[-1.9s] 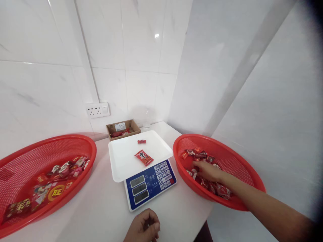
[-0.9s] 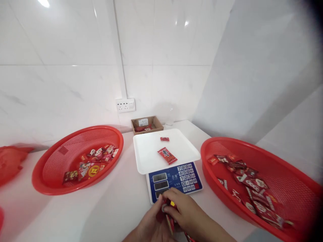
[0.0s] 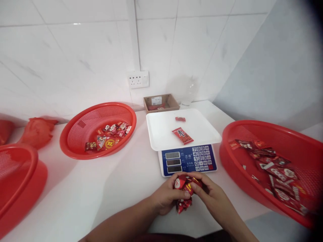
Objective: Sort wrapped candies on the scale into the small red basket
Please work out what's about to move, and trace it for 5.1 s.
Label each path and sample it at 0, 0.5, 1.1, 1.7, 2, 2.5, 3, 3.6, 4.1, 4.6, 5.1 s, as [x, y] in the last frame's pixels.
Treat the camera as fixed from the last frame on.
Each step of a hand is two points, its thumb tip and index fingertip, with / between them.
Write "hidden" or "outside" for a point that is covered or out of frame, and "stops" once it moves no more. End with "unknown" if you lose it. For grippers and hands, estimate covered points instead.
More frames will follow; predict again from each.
handful of wrapped candies: [184, 193] [184, 193] [182, 191] [182, 194] [182, 190] [187, 194] [183, 196] [185, 196] [184, 195] [190, 196] [190, 206]
small red and yellow candy: hidden hidden hidden [203, 161] [206, 124] stops
red candy packet with white circle: hidden hidden hidden hidden hidden hidden [191, 179] [205, 134] [198, 136] stops
red and white candy packet: hidden hidden hidden hidden hidden hidden hidden hidden hidden [195, 193] [199, 202]
left hand: [192, 198]/[189, 177] [189, 197]/[187, 179] [184, 196]/[187, 177] [188, 198]/[187, 183] [188, 198]/[189, 184] [191, 197]/[200, 195] [186, 182]/[194, 195] [188, 201]/[192, 186] [193, 199]/[187, 182] [191, 192]/[187, 186] [197, 204]/[186, 197]
right hand: [190, 182]/[185, 175] [195, 183]/[192, 176] [202, 148]/[204, 135] [204, 158]/[201, 156] [196, 156]/[192, 145] [188, 188]/[188, 193] [191, 178]/[194, 189] [206, 138]/[204, 130] [188, 198]/[191, 202] [188, 197]/[193, 207] [185, 205]/[192, 212]

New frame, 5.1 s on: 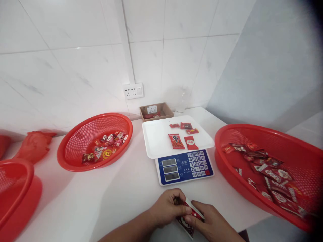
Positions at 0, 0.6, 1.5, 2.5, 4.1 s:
handful of wrapped candies: [188, 215] [192, 206] [191, 207] hidden hidden
red and white candy packet: [194, 210] [195, 201] [194, 201] [191, 132] [191, 132]
left hand: [194, 212]/[184, 205] [195, 209]/[186, 204] [195, 206]/[187, 208] [187, 204]/[182, 187] [196, 207]/[191, 203]
right hand: [184, 214]/[191, 222] [188, 201]/[195, 211] [186, 201]/[196, 212] [191, 157]/[186, 155] unknown

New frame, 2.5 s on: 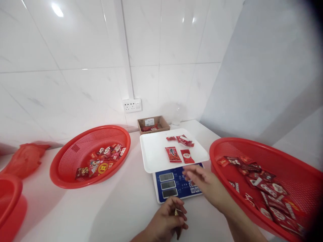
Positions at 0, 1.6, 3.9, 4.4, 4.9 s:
left hand: [186, 224]/[181, 205] [196, 228]/[190, 223] unknown

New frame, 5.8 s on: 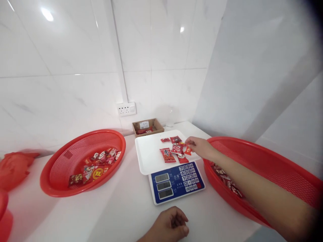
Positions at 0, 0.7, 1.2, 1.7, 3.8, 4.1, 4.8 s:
red candy packet with white circle: [183, 159] [183, 159] [180, 162] [179, 159] hidden hidden [172, 156]
red and white candy packet: [177, 149] [168, 143] [164, 143] [162, 142] hidden hidden hidden
small orange-red candy: [188, 150] hidden hidden hidden [177, 149] stops
left hand: [193, 233]/[186, 223] [193, 235]/[186, 224] [191, 232]/[186, 223] [191, 232]/[186, 223] [191, 150]/[181, 139] [182, 145]/[176, 138] [179, 156]/[172, 142]
right hand: [189, 146]/[184, 145] [173, 148]/[170, 143] [162, 149]/[161, 141] [163, 143]/[161, 136] unknown

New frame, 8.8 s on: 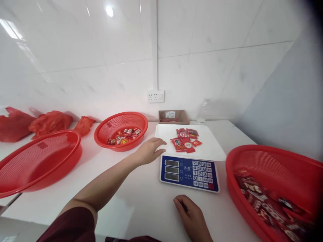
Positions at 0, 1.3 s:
left hand: [165, 150]/[166, 144] [175, 140]/[181, 133]

